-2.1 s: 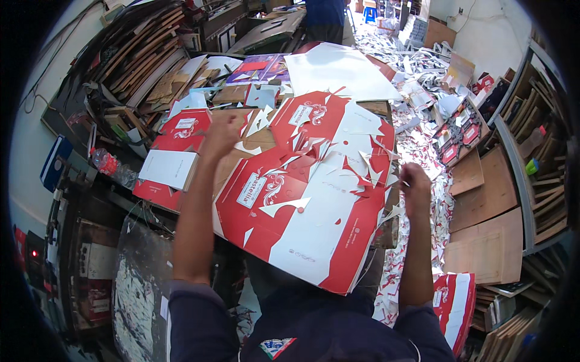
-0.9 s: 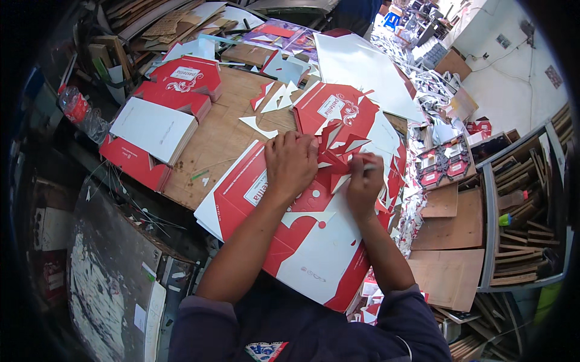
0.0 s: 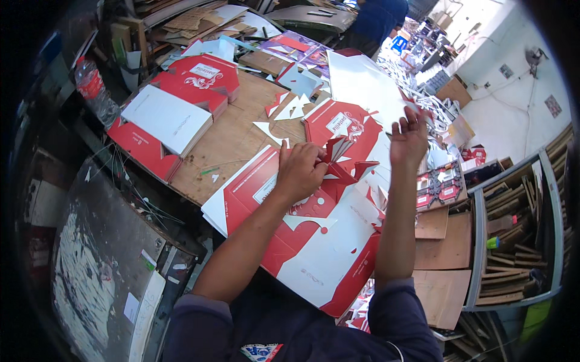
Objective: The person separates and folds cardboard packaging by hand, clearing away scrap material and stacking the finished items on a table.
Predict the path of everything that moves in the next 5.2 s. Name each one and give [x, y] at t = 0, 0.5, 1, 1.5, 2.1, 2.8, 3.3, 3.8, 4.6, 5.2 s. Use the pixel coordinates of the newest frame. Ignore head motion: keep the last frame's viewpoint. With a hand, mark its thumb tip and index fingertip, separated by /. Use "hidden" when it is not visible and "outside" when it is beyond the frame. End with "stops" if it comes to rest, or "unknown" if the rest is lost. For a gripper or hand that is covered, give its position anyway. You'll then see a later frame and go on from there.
bunch of triangular cardboard offcuts: [339, 149] [340, 145] [338, 147] [481, 127] hidden hidden hidden hidden hidden hidden
left hand: [322, 164]/[322, 156] [313, 159]/[320, 154] [294, 149]/[304, 137] [298, 155]/[307, 144] [298, 153]/[305, 141] [303, 157]/[311, 144] [306, 157]/[304, 146] [306, 156]/[305, 144] [308, 155]/[308, 145] [326, 166]/[329, 156]
right hand: [427, 115]/[414, 109] [333, 156]/[344, 136] [324, 157]/[336, 155] [475, 141]/[440, 104] [360, 126]/[359, 128] [331, 158]/[340, 151] [419, 122]/[413, 123] [330, 153]/[338, 148] [417, 122]/[412, 121] [343, 171]/[354, 179]

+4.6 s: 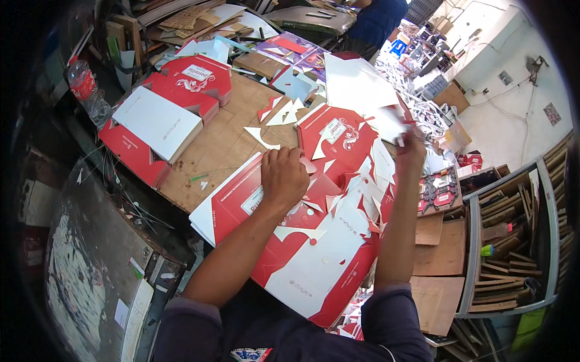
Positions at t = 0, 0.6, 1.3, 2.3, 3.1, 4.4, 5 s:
left hand: [300, 163]/[300, 152] [318, 175]/[321, 165] [328, 185]/[328, 176] [335, 182]/[328, 178] [329, 175]/[324, 174] [323, 195]/[329, 171] [323, 189]/[328, 165]
right hand: [414, 130]/[409, 129] [336, 179]/[347, 188] [343, 177]/[345, 196] [343, 170]/[341, 187] [323, 203]/[334, 193] [336, 194]/[339, 196] [346, 185]/[346, 193]

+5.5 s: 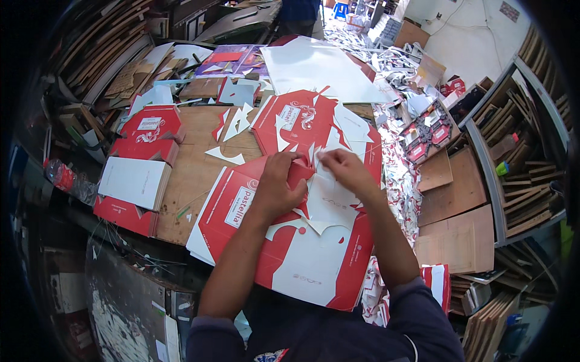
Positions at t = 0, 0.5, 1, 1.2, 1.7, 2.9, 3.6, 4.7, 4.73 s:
stack of red and white die-cut box blanks: [281, 235] [281, 235] [281, 235] [281, 235] [281, 235] [281, 235] [281, 235] [289, 172] [285, 173]
left hand: [302, 181]/[300, 155] [297, 176]/[295, 160] [292, 173]/[296, 159] [292, 173]/[296, 160] [285, 173]/[288, 161] [293, 172]/[296, 159] [282, 162]/[282, 151] [183, 183]/[166, 167] [179, 186]/[164, 170]
right hand: [321, 155]/[323, 161] [327, 145]/[329, 152] [306, 156]/[319, 160] [301, 160]/[315, 154] [299, 157]/[311, 147] [417, 128]/[441, 132] [331, 175]/[347, 187] [362, 167]/[397, 119] [367, 163]/[413, 112]

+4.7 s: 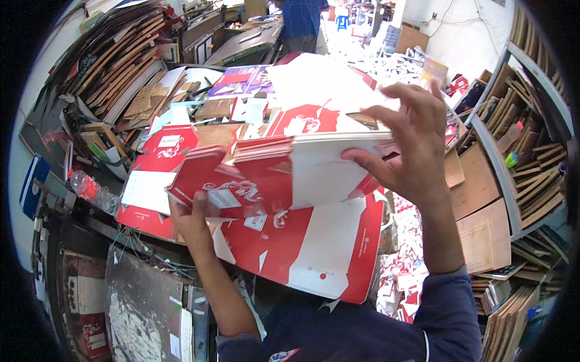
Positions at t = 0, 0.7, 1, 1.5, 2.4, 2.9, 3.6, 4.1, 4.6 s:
stack of red and white die-cut box blanks: [290, 176] [297, 168] [312, 170] [323, 166] [308, 163] [316, 158] [340, 171] [332, 166] [316, 163]
bunch of red cardboard edge trimmings: hidden [440, 123] [440, 123] [457, 112] hidden hidden hidden hidden hidden
pointed red cardboard offcut: hidden [412, 104] [412, 104] [412, 104] [412, 104] [412, 104] [412, 104] [412, 104] [399, 95]
left hand: [199, 190]/[185, 178] [239, 190]/[178, 173] [394, 152]/[376, 115] [385, 152]/[365, 130] [384, 150]/[365, 129] [385, 148]/[366, 126] [381, 147]/[361, 126] [377, 152]/[360, 118] [384, 156]/[368, 138]
right hand: [354, 157]/[385, 107] [373, 156]/[376, 145] [389, 156]/[388, 144] [457, 102]/[439, 99] [441, 153]/[440, 149] [420, 138]/[414, 128] [421, 131]/[411, 127] [401, 159]/[404, 130] [379, 110]/[374, 118]

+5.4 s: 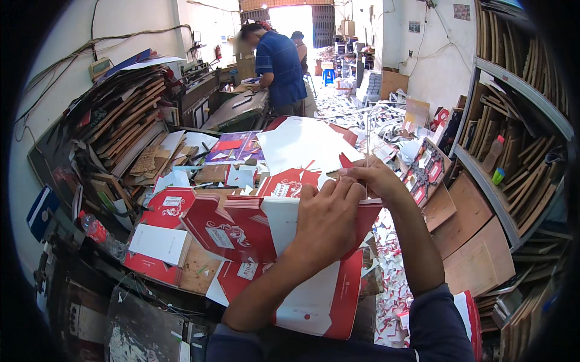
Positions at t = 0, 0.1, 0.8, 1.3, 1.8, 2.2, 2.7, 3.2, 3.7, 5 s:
stack of red and white die-cut box blanks: [276, 228] [276, 226] [278, 227] [283, 228] [280, 228] [298, 223] [286, 228] [283, 241] [282, 244] [314, 233]
pointed red cardboard offcut: [346, 164] [346, 165] [398, 164] hidden hidden hidden hidden hidden hidden hidden
left hand: [347, 215]/[358, 191] [349, 217]/[358, 193] [358, 221]/[357, 190] [273, 220]/[244, 176] [216, 216]/[200, 213] [239, 223]/[200, 196] [274, 206]/[265, 195] [270, 230]/[259, 214] [269, 233]/[258, 215] [319, 220]/[310, 195]
right hand: [344, 170]/[341, 179] [344, 171]/[342, 180] [410, 163]/[407, 166] [380, 222]/[361, 212] [382, 209]/[368, 204] [368, 214]/[372, 199] [372, 222]/[371, 206] [299, 220]/[281, 210] [326, 191]/[321, 184] [382, 209]/[384, 199]

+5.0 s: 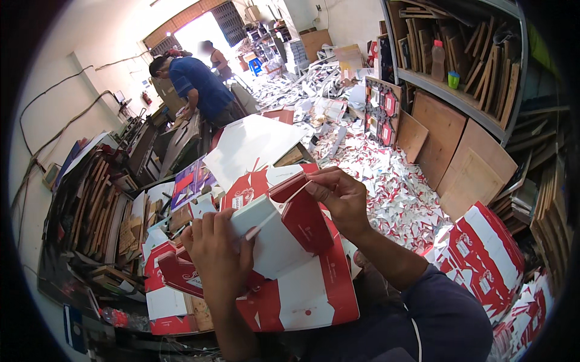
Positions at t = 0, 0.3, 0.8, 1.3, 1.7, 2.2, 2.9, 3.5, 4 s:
stack of red and white die-cut box blanks: [252, 244] [251, 245] [251, 245] [246, 250] [242, 253] [243, 249] [248, 252] [204, 218] [215, 208]
thin cardboard strip with red tab: [281, 206] [344, 164] hidden hidden hidden hidden hidden hidden hidden
thin cardboard strip with red tab: hidden hidden hidden [291, 190] [362, 115] hidden hidden hidden hidden
left hand: [252, 229]/[228, 213] [249, 231]/[226, 216] [254, 234]/[228, 219] [257, 237]/[234, 224] [258, 235]/[236, 222] [255, 235]/[231, 222] [255, 244]/[227, 238] [161, 223]/[150, 225] [201, 261]/[189, 252]
right hand: [312, 187]/[310, 176] [366, 143]/[366, 144] [332, 162]/[331, 151] [310, 172]/[316, 171] [385, 109]/[384, 112] [346, 214]/[338, 207] [331, 202]/[326, 211] [356, 193]/[369, 166] [269, 195]/[270, 174]

